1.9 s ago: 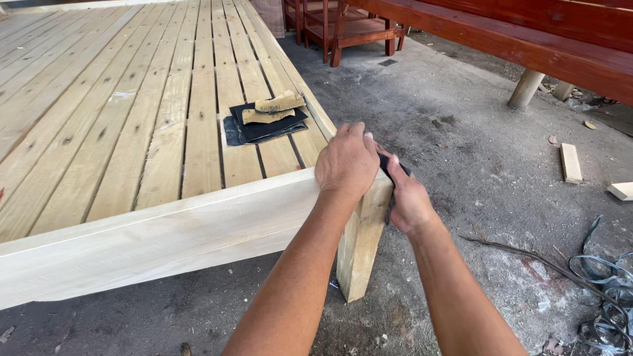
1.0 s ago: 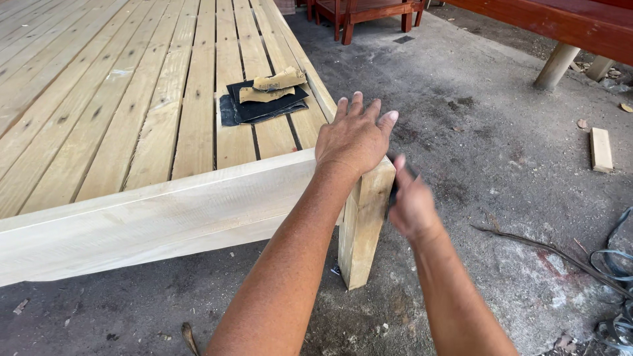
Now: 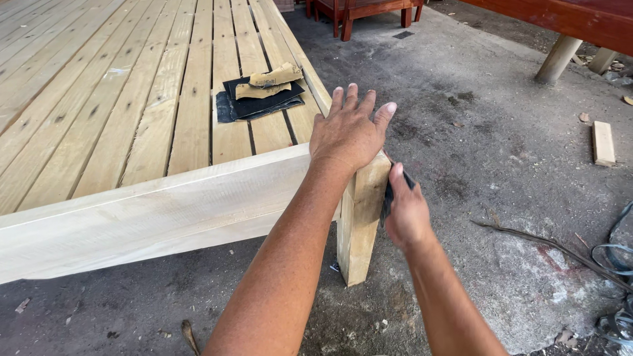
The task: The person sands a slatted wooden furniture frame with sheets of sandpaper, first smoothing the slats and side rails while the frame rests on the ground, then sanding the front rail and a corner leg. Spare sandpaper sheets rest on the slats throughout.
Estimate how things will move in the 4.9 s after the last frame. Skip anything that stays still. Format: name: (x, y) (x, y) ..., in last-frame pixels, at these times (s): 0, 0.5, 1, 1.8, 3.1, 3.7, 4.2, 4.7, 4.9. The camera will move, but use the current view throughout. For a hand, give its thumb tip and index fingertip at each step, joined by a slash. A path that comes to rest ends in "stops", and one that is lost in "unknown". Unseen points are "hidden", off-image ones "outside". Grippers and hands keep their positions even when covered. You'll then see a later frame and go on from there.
folded black sandpaper sheet: (395, 188) (393, 208) (394, 204) (393, 216) (389, 214) (394, 181) (384, 216) (382, 244) (384, 210)
left hand: (392, 105)/(373, 91) (388, 108)/(372, 94) (387, 108)/(371, 96) (391, 110)/(372, 100) (392, 120)/(374, 127) (396, 114)/(378, 122) (388, 108)/(371, 143) (391, 144)/(388, 149) (389, 138)/(386, 143)
right hand: (399, 177)/(378, 171) (408, 181)/(387, 169) (405, 175)/(384, 168) (406, 192)/(387, 178) (395, 184)/(381, 181) (390, 171)/(367, 163) (388, 190)/(375, 191) (388, 214)/(370, 206) (374, 206)/(355, 200)

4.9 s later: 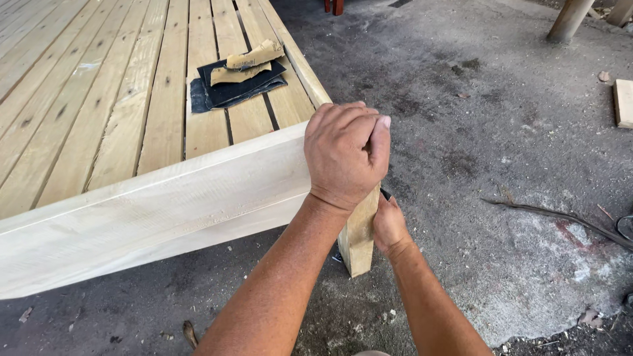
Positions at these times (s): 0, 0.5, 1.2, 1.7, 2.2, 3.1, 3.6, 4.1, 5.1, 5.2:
folded black sandpaper sheet: (386, 195) (386, 215) (377, 212) (378, 221) (377, 257) (380, 245) (381, 233) (385, 217) (382, 256) (381, 268)
right hand: (375, 192)/(355, 186) (381, 197)/(367, 200) (364, 202)/(351, 203) (371, 217)/(365, 219) (369, 218)/(356, 232) (366, 219)/(352, 218) (367, 223)/(353, 214) (359, 207)/(340, 203) (382, 237)/(372, 237) (378, 234)/(365, 243)

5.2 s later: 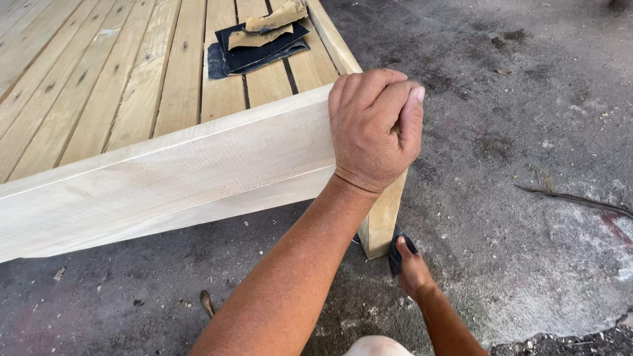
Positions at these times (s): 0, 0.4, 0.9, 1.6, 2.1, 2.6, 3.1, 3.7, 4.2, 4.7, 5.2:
folded black sandpaper sheet: (399, 252) (399, 249) (402, 234) (411, 155) (414, 145) (418, 155) (414, 121) (425, 144) (403, 214) (400, 222) hidden
left hand: (421, 90)/(418, 90) (423, 88)/(421, 90) (421, 89)/(419, 88) (411, 93)/(410, 87) (408, 92)/(407, 80) (407, 92)/(407, 62) (406, 94)/(406, 61) (406, 95)/(402, 51) (402, 90)/(401, 47) (404, 90)/(408, 58) (413, 92)/(415, 62)
right hand: (398, 217)/(383, 226) (399, 220)/(391, 223) (399, 205)/(387, 209) (406, 177)/(392, 185) (411, 169)/(399, 150) (395, 142)/(378, 127) (405, 114)/(381, 112) (431, 128)/(405, 110) (391, 184)/(376, 180) (381, 195)/(368, 190) (367, 186)/(356, 194)

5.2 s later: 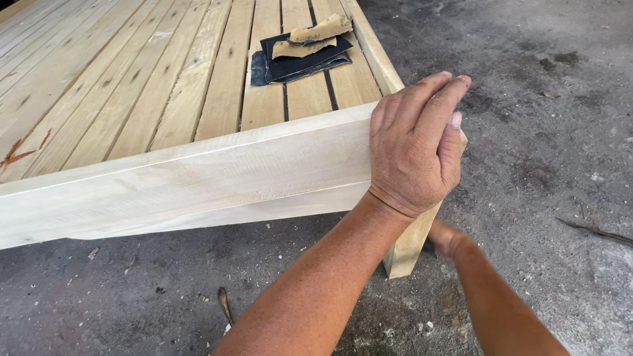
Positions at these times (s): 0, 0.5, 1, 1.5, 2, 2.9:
left hand: (455, 113)/(461, 83) (469, 117)/(463, 114) (471, 118)/(468, 113) (479, 116)/(473, 116) (481, 121)/(475, 119) (478, 119)/(473, 113)
right hand: (393, 202)/(381, 209) (392, 183)/(377, 194) (381, 197)/(366, 199) (379, 189)/(365, 191) (375, 189)/(361, 192) (409, 176)/(390, 177)

